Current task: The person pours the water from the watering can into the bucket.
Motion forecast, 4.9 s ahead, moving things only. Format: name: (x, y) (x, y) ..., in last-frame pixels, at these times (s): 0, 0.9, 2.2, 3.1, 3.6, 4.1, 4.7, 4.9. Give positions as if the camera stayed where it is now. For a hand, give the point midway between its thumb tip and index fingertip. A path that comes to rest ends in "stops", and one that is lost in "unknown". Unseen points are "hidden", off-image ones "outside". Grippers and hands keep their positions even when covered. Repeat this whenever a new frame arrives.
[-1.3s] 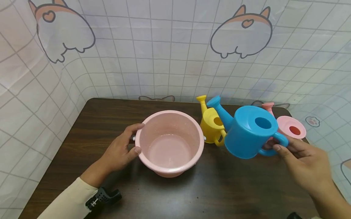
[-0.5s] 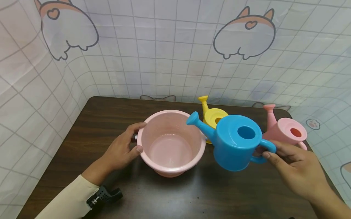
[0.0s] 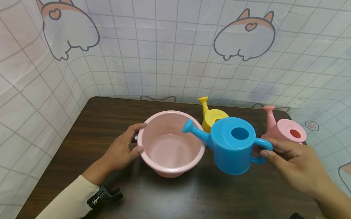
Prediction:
blue watering can: (233, 145) (234, 143) (233, 140) (234, 139) (234, 139) stops
right hand: (256, 148) (257, 142) (257, 136) (256, 136) (258, 136) (257, 134) (257, 131) (258, 131)

